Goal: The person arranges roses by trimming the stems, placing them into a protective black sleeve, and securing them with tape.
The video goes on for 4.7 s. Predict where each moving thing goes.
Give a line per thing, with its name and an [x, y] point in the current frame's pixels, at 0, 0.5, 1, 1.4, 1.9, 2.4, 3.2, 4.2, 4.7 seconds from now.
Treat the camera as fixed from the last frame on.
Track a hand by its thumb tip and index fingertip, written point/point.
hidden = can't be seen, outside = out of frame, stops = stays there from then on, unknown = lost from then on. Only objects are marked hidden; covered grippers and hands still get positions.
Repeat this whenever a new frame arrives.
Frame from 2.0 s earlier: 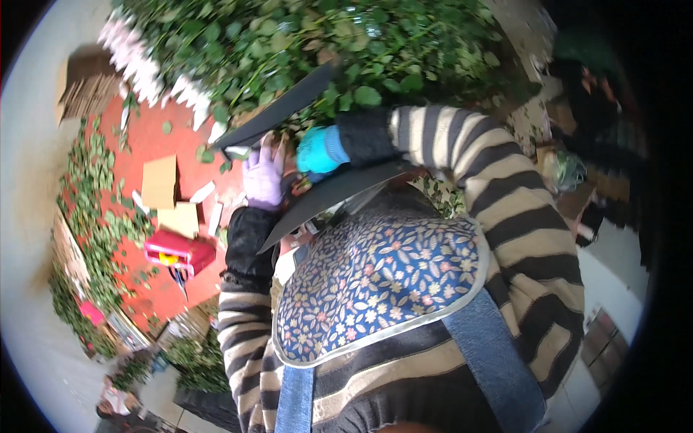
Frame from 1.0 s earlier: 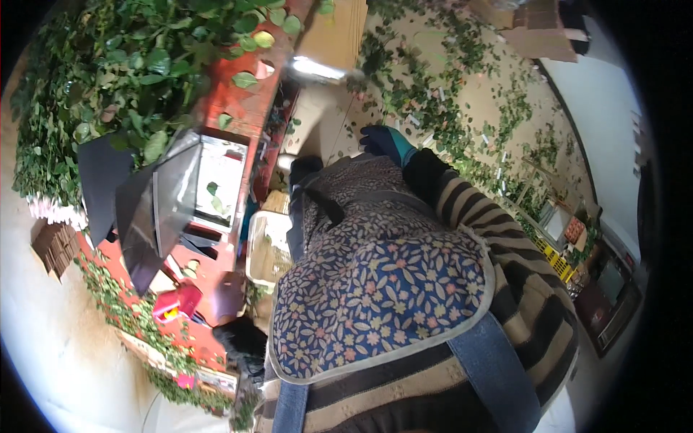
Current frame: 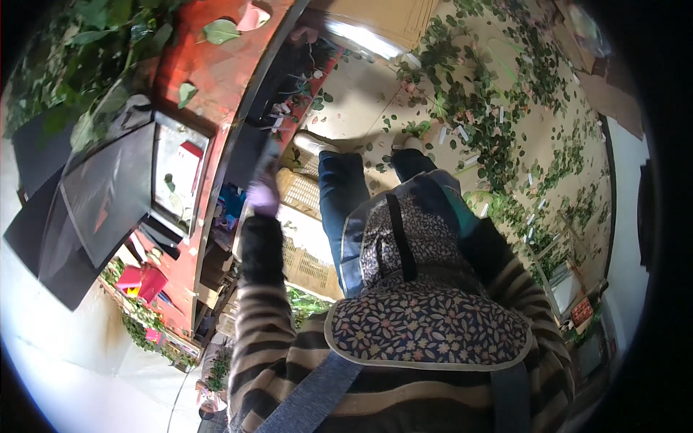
black corrugated sheet: hidden [406, 105] [382, 24] outside outside [61, 381] [321, 53] [323, 66] [323, 53]
small brown cardboard piece: [157, 242] [157, 242] [157, 242] [157, 242] [157, 242] [157, 242] [157, 242] [183, 226] [206, 285]
left hand: [282, 177]/[275, 168] [396, 191]/[386, 149] [296, 178]/[194, 114] [220, 249]/[121, 225] unknown
right hand: [418, 191]/[419, 183] [474, 94]/[464, 82] outside unknown

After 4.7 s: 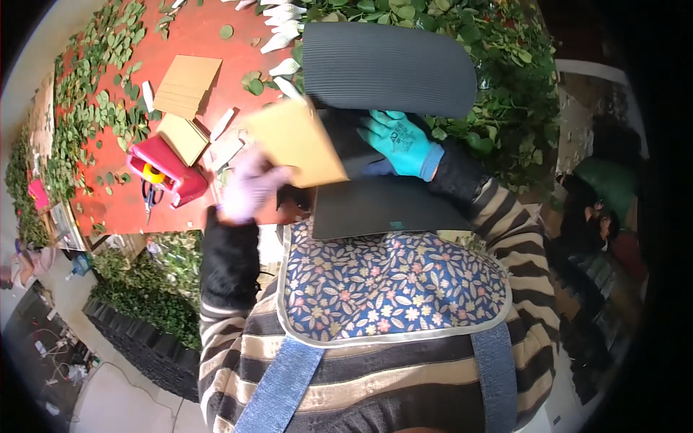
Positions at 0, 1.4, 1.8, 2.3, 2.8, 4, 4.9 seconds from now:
black corrugated sheet: [379, 124] [377, 125] [365, 123] [383, 169] [372, 122] [379, 122] [389, 161]
small brown cardboard piece: [295, 143] [324, 172] [314, 164] [329, 166] [320, 149] [363, 155] [357, 156]
left hand: [283, 164]/[283, 155] [338, 141]/[336, 119] [342, 139]/[335, 127] [340, 140]/[335, 130] [339, 143]/[333, 126] [335, 164]/[331, 129] [332, 159]/[332, 132]
right hand: [379, 160]/[361, 128] [365, 162]/[350, 126] [372, 148]/[366, 115] [341, 121]/[317, 113] [369, 182]/[348, 161] [364, 174]/[350, 143] [371, 102]/[355, 105]

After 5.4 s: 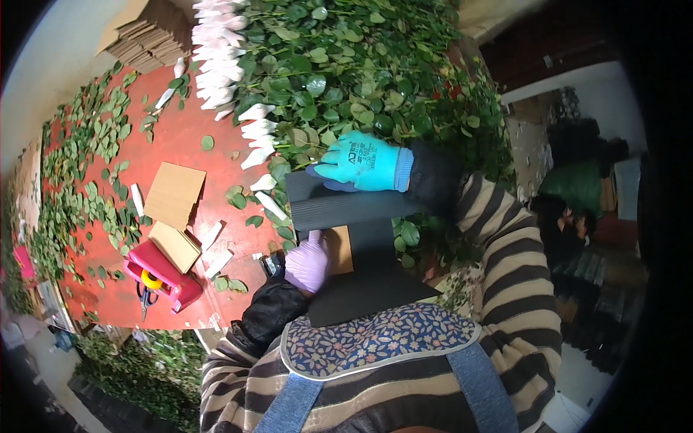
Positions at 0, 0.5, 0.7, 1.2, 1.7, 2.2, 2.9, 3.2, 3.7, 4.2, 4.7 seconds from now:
bunch of pink roses: [292, 139] [292, 139] [292, 139] [292, 139] [292, 139] [296, 133] [306, 116] [303, 128] [415, 23] [486, 65] [367, 135]
white foam bud net: hidden hidden hidden hidden hidden hidden hidden hidden hidden [493, 42] [335, 160]
left hand: [322, 243]/[313, 223] [338, 239]/[331, 229] [339, 239]/[331, 225] [333, 239]/[324, 230] [333, 239]/[325, 234] [331, 254]/[330, 251] [333, 256]/[334, 249] [335, 256]/[335, 250] [332, 250]/[329, 247] [320, 233]/[313, 229] [308, 235]/[307, 222]
right hand: [331, 183]/[319, 168] [324, 168]/[314, 155] [325, 133]/[321, 126] [315, 137]/[307, 127] [323, 96]/[323, 91] [320, 145]/[303, 124] [321, 123]/[310, 102] [317, 135]/[311, 118] [409, 22]/outside [467, 52]/[453, 23] [369, 127]/[356, 109]

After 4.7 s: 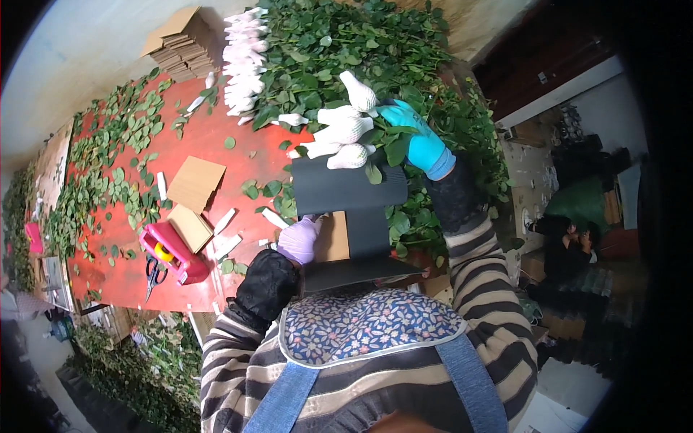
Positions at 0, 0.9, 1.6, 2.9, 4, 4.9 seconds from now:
bunch of pink roses: [379, 135] [363, 182] [368, 173] [356, 170] [387, 134] [587, 161]
white foam bud net: [357, 91] [329, 156] [186, 155] hidden hidden hidden
white foam bud net: [349, 158] [332, 210] [334, 195] [356, 191] [242, 231] hidden
left hand: [320, 231]/[320, 218] [330, 147]/[324, 121] [177, 151]/[190, 141] [300, 172]/[297, 171] [232, 246]/[225, 252] [319, 247]/[324, 238]
right hand: [383, 129]/[371, 110] [361, 172]/[352, 147] [372, 165]/[362, 145] [372, 162]/[363, 145] [386, 130]/[379, 117] [580, 139]/[580, 121]

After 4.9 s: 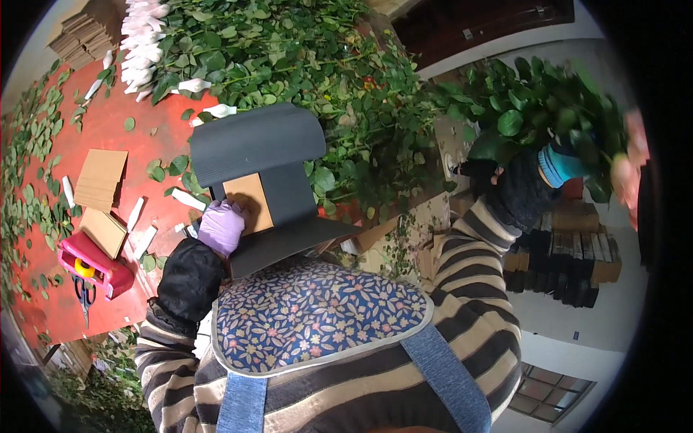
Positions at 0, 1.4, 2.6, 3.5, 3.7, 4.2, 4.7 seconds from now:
bunch of pink roses: [563, 119] [454, 97] [294, 188] [297, 203] [290, 209] [290, 219] [295, 204]
left hand: [240, 222]/[243, 211] [239, 218]/[245, 203] [256, 239]/[237, 202] [252, 253]/[254, 240] [253, 232]/[249, 210] [247, 234]/[233, 204] [256, 235]/[258, 207]
right hand: [543, 94]/[544, 76] [472, 76]/[434, 69] [308, 192]/[296, 179] [321, 199]/[306, 175] [311, 195]/[295, 173] [307, 208]/[298, 199] [311, 179]/[295, 173]

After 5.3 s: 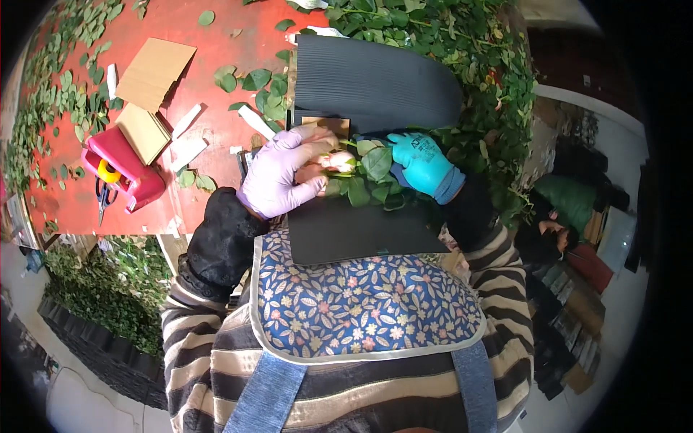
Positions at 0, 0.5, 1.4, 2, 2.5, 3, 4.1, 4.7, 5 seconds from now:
bunch of pink roses: [368, 168] [377, 164] [340, 166] [359, 152] [359, 152] [373, 150] [341, 149] [341, 139] [340, 139]
single pink rose: [363, 162] [456, 137] hidden hidden hidden hidden hidden hidden hidden
left hand: [318, 175]/[334, 145] [320, 168]/[328, 134] [305, 170]/[313, 139] [291, 165]/[295, 133] [286, 163]/[292, 131] [301, 167]/[297, 134] [260, 168]/[262, 153] [275, 170]/[273, 162] [287, 167]/[286, 160]
right hand: [391, 164]/[391, 149] [465, 137]/[444, 125] [394, 172]/[391, 147] [412, 160]/[422, 135] [414, 161]/[422, 128] [436, 140]/[434, 129] [339, 176]/[331, 161] [330, 166]/[342, 162] [338, 171]/[343, 164]

